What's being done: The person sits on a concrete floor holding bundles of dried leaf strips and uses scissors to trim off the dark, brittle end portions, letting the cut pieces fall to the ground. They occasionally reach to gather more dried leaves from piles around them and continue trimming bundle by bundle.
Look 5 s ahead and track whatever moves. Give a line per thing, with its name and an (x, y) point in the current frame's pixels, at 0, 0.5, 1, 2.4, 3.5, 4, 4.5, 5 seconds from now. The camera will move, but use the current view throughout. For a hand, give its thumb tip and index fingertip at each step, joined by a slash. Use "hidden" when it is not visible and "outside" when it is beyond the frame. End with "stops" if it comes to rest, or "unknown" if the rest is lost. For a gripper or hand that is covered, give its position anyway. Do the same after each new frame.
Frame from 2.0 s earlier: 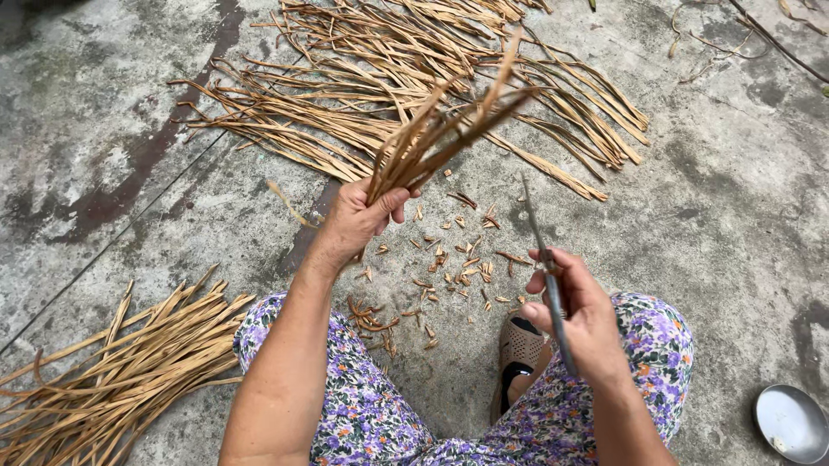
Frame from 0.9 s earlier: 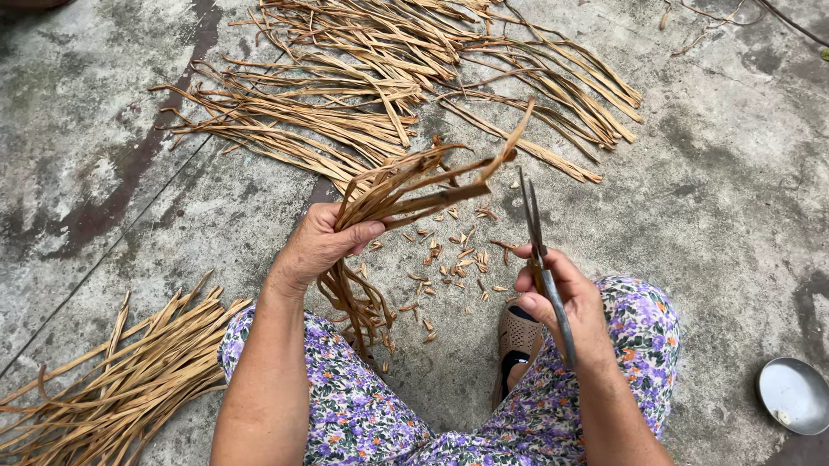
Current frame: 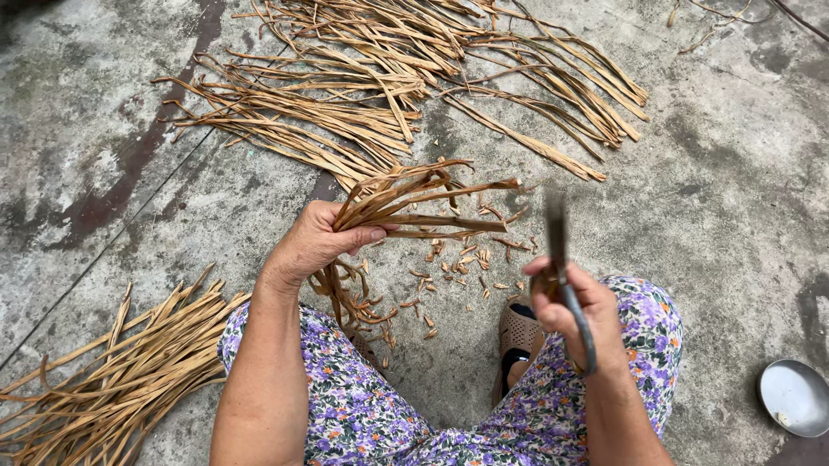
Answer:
large metal scissors: (560, 271) (513, 271) (511, 287) (475, 276) (484, 284) (474, 272) (513, 271) (444, 257)
bundle of thin dried leaf strips: (352, 220) (364, 230) (361, 233) (369, 247) (325, 239) (356, 267) (359, 260) (365, 228)
left hand: (381, 237)/(389, 223) (389, 249)/(394, 242) (387, 251)/(393, 244) (386, 271)/(395, 261) (332, 249)/(339, 228) (361, 298)/(381, 279) (366, 284)/(370, 278) (382, 221)/(394, 220)
right hand: (533, 306)/(528, 268) (490, 308)/(497, 273) (488, 315)/(492, 275) (461, 309)/(463, 282) (481, 299)/(464, 296) (475, 295)/(453, 281) (505, 285)/(491, 279) (409, 303)/(429, 258)

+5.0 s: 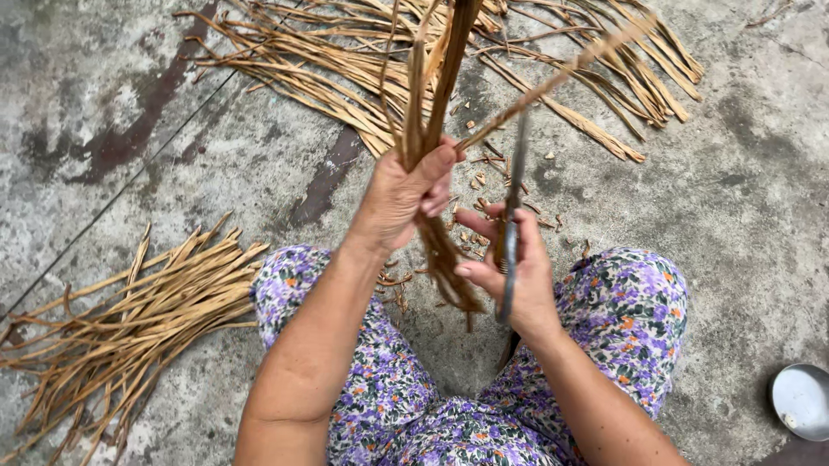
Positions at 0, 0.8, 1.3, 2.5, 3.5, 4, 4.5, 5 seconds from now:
large metal scissors: (512, 214) (480, 94) (306, 66) outside (530, 47) (553, 254) (597, 460) (431, 414)
bundle of thin dried leaf strips: (420, 162) (371, 118) outside hidden hidden hidden hidden hidden
bundle of broad dried leaf strips: hidden hidden hidden hidden outside outside (48, 115) outside
left hand: (446, 153)/(458, 156) (349, 167)/(372, 168) outside outside outside outside (60, 93)/(80, 79) outside/(7, 122)
right hand: (460, 267)/(489, 214) (491, 40)/(469, 52) (270, 49)/(290, 34) outside (537, 32)/(531, 23) (525, 248)/(549, 234) (564, 442)/(581, 434) (414, 388)/(435, 375)

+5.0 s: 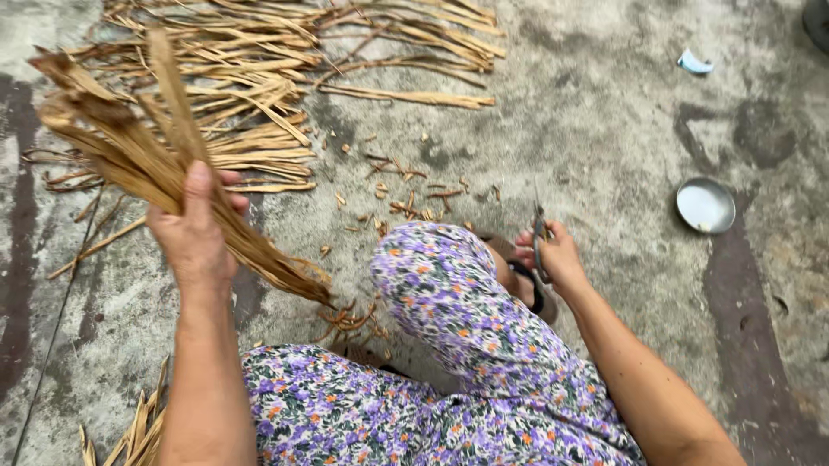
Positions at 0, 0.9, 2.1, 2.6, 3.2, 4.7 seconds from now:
large metal scissors: (539, 230) (504, 121) (480, 168) (472, 179) (471, 177) (513, 142)
bundle of broad dried leaf strips: (188, 201) (455, 223) (425, 201) (424, 203) (428, 203) (480, 197)
left hand: (202, 166)/(206, 162) (471, 213)/(467, 202) (437, 181)/(419, 166) (442, 184)/(424, 168) (443, 182)/(428, 166) (496, 188)/(485, 172)
right hand: (520, 220)/(524, 212) (482, 167)/(492, 129) (486, 219)/(470, 156) (476, 233)/(462, 167) (478, 223)/(462, 176) (489, 182)/(494, 139)

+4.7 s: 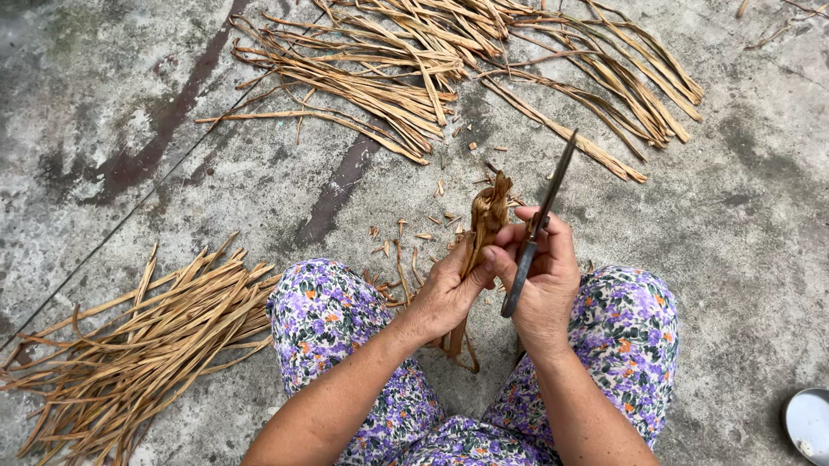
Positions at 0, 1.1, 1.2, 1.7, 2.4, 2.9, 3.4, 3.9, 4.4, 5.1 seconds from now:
large metal scissors: (535, 228) (494, 237) (482, 239) (476, 243) (470, 243) (472, 247) (479, 245) (502, 235) (502, 249) (529, 218)
bundle of broad dried leaf strips: (474, 259) (422, 245) (418, 241) (418, 244) (414, 242) (417, 243) (428, 246) (430, 245) (434, 250) (466, 257)
left hand: (494, 261)/(502, 238) (443, 229)/(441, 217) (441, 225)/(439, 215) (437, 224)/(436, 222) (438, 224)/(434, 211) (439, 224)/(436, 213) (448, 228)/(446, 217) (450, 234)/(446, 219) (453, 243)/(452, 227) (484, 246)/(492, 227)
right hand: (488, 251)/(519, 213) (456, 272)/(495, 217) (450, 279)/(488, 222) (440, 287)/(478, 226) (434, 288)/(475, 227) (445, 282)/(468, 236) (450, 278)/(482, 234) (470, 263)/(485, 238) (486, 290)/(487, 253) (490, 242)/(508, 210)

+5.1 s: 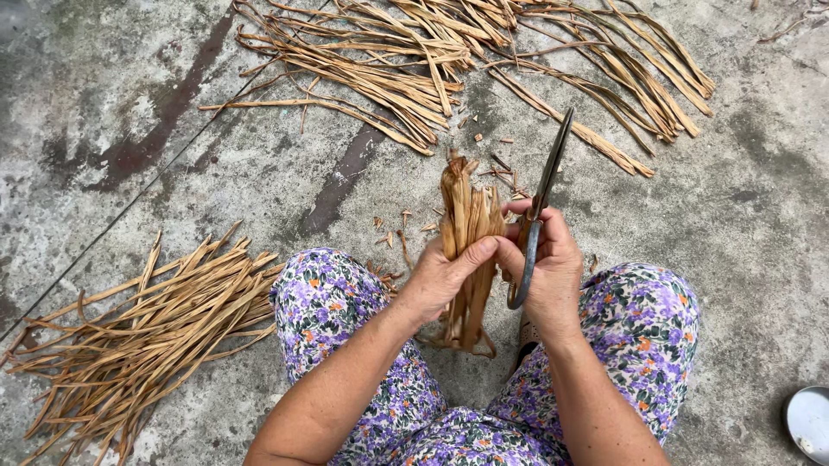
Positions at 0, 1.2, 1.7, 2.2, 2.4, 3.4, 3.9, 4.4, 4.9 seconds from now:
large metal scissors: (534, 215) (566, 211) (539, 217) (490, 229) (486, 231) (515, 223) (520, 233) (547, 217) (548, 220)
bundle of broad dried leaf strips: (469, 252) (470, 264) (457, 259) (437, 244) (436, 246) (456, 250) (476, 256) (475, 260) (469, 260)
left hand: (488, 242)/(496, 223) (475, 250)/(488, 245) (483, 248)/(481, 239) (461, 221)/(454, 193) (466, 226)/(455, 192) (476, 230)/(481, 227) (504, 251)/(484, 222) (489, 243)/(499, 226) (485, 251)/(496, 239)
right hand: (494, 239)/(513, 207) (519, 237)/(539, 218) (498, 237)/(520, 206) (456, 267)/(497, 213) (452, 269)/(494, 217) (484, 249)/(502, 215) (481, 253)/(508, 216) (504, 243)/(521, 212) (506, 242)/(526, 211)

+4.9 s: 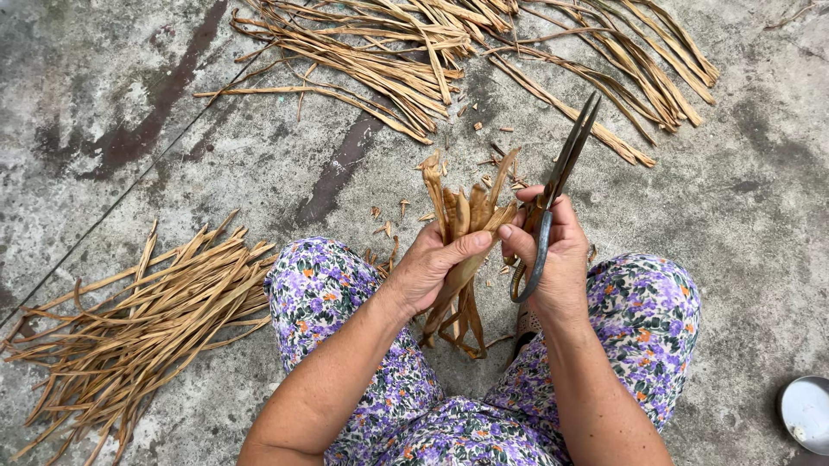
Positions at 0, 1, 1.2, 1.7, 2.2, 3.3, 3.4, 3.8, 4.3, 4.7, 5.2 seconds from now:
large metal scissors: (544, 205) (545, 206) (546, 207) (502, 223) (485, 234) (486, 228) (486, 228) (486, 230) (487, 229) (495, 227) (548, 217)
bundle of broad dried leaf strips: (462, 246) (459, 254) (463, 253) (434, 236) (438, 240) (439, 243) (436, 243) (435, 243) (439, 242) (443, 241) (457, 251)
left hand: (479, 237)/(490, 225) (485, 245)/(488, 233) (493, 258)/(496, 231) (450, 217)/(451, 203) (449, 214)/(459, 206) (448, 216)/(459, 203) (444, 214)/(458, 200) (437, 211)/(456, 203) (460, 221)/(462, 203) (461, 218)/(465, 201) (480, 231)/(492, 221)
right hand: (501, 228)/(522, 196) (498, 236)/(521, 193) (497, 234)/(523, 195) (470, 262)/(489, 205) (455, 273)/(478, 218) (452, 270)/(476, 218) (451, 270)/(481, 215) (450, 272)/(476, 220) (444, 265)/(487, 212) (461, 251)/(481, 218) (504, 233)/(525, 204)

